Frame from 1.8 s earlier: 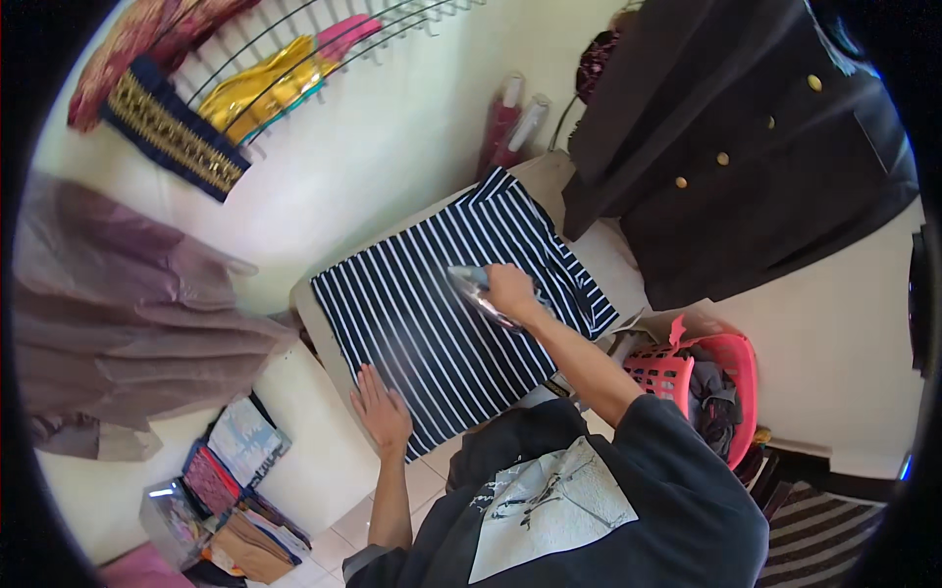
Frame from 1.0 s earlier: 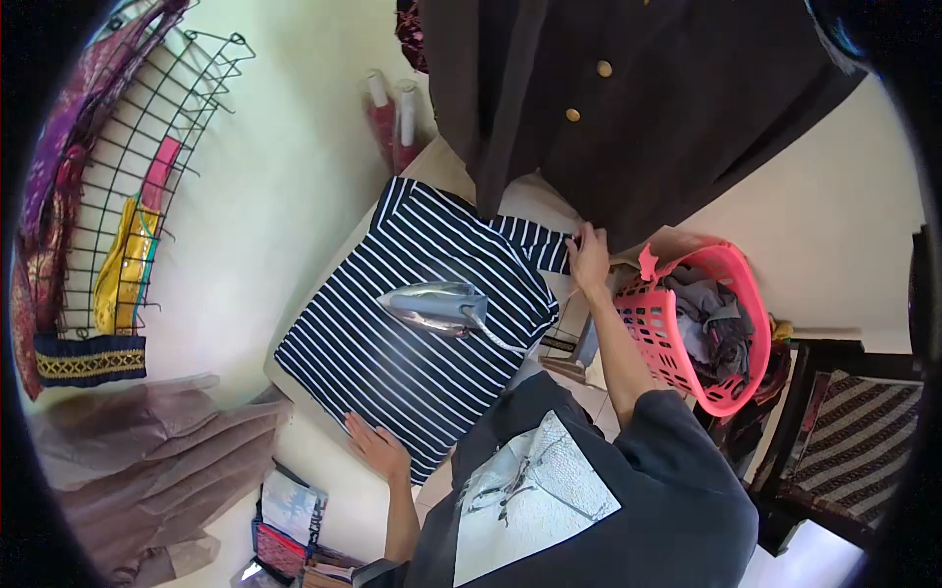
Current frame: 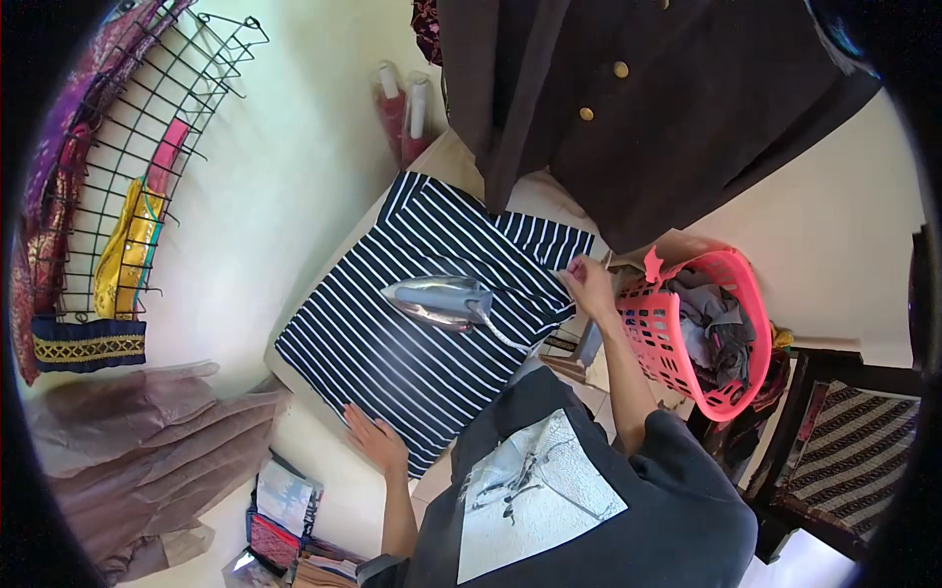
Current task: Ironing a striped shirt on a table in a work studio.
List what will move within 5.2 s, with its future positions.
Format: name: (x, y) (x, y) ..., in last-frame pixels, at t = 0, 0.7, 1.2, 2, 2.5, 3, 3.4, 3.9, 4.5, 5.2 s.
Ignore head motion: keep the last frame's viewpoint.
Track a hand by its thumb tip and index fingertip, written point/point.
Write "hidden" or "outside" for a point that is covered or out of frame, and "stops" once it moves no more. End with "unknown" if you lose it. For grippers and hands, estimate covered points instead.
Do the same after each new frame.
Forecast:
silver and blue clothes iron: (440, 301) (440, 301) (440, 301) (440, 301) (440, 301) (438, 295) (485, 267) (462, 263) (455, 246) (500, 290)
navy and white striped shirt: (422, 332) (413, 325) (418, 282) (422, 288) (430, 288) (416, 295) (416, 295) (416, 295) (420, 306) (425, 321)
left hand: (377, 422)/(350, 406) (340, 315)/(331, 303) (411, 186)/(407, 180) (454, 226)/(466, 201) (451, 225)/(464, 199) (438, 238)/(453, 212) (432, 219)/(429, 185) (428, 208)/(416, 175) (420, 187)/(414, 176) (449, 237)/(452, 206)
right hand: (564, 273)/(572, 268) (457, 157)/(460, 139) (484, 213)/(487, 204) (532, 257)/(545, 253) (562, 303)/(577, 300) (438, 328)/(424, 296) (501, 284)/(489, 244) (481, 272)/(475, 234) (466, 256)/(464, 218) (520, 303)/(519, 260)

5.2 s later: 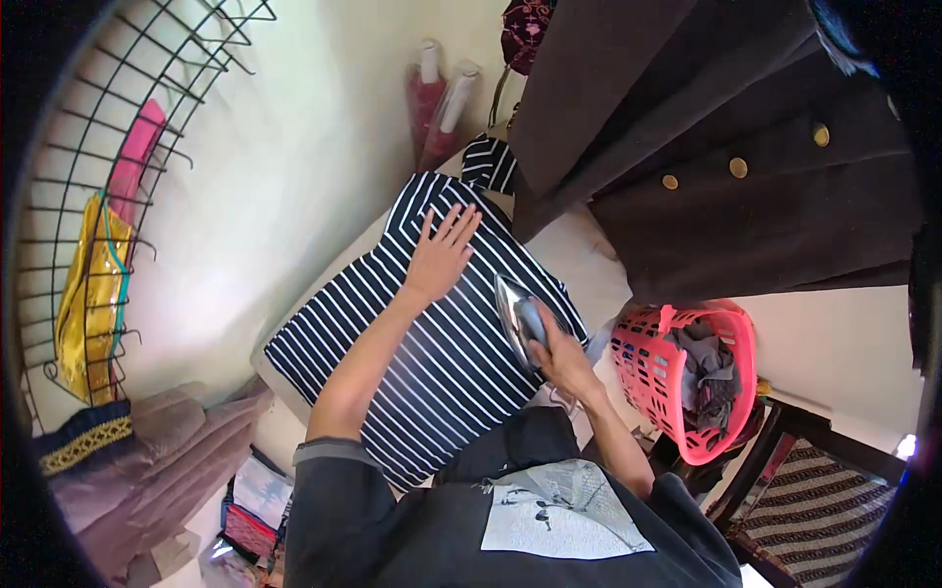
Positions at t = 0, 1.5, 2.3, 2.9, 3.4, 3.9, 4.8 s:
silver and blue clothes iron: (521, 323) (459, 392) (622, 255) (614, 252) (615, 263) stops
left hand: (471, 254)/(480, 220) (382, 454)/(357, 442) (377, 456)/(353, 445) (332, 400)/(309, 382) (354, 278)/(346, 256) (333, 339)/(317, 321) (286, 358)/(257, 345)
right hand: (539, 339)/(546, 294) (484, 385)/(453, 358) (631, 257)/(633, 243) (611, 271)/(614, 261) (575, 312)/(569, 307) (437, 138)/(437, 146) (474, 276)/(489, 277)

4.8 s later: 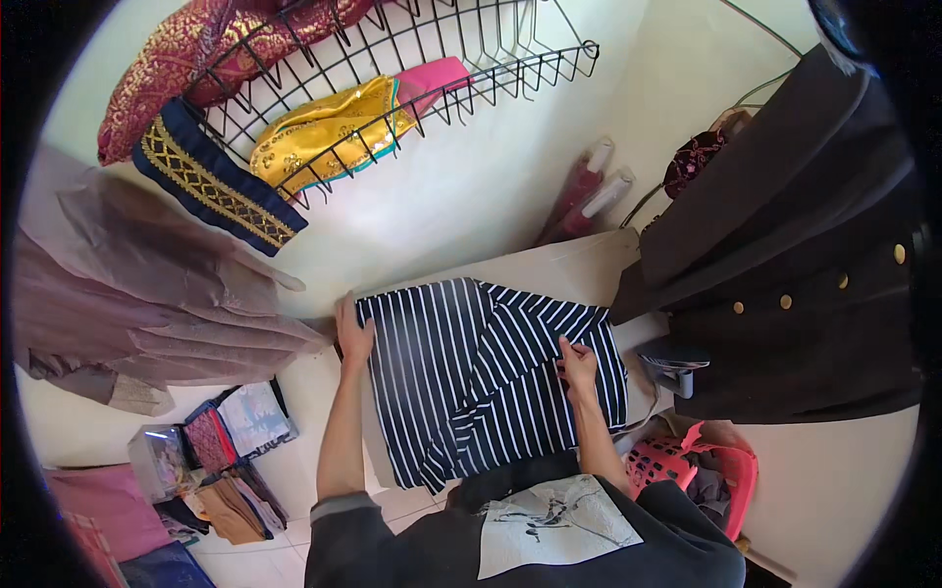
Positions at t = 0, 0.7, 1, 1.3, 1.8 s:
left hand: (367, 321)/(349, 295) (366, 374)/(375, 366) (379, 391)/(384, 380) (398, 369)/(395, 348) (375, 340)/(369, 339)
right hand: (561, 338)/(569, 346) (604, 322)/(610, 323) (594, 320)/(601, 321) (596, 313)/(608, 318) (593, 303)/(601, 296)

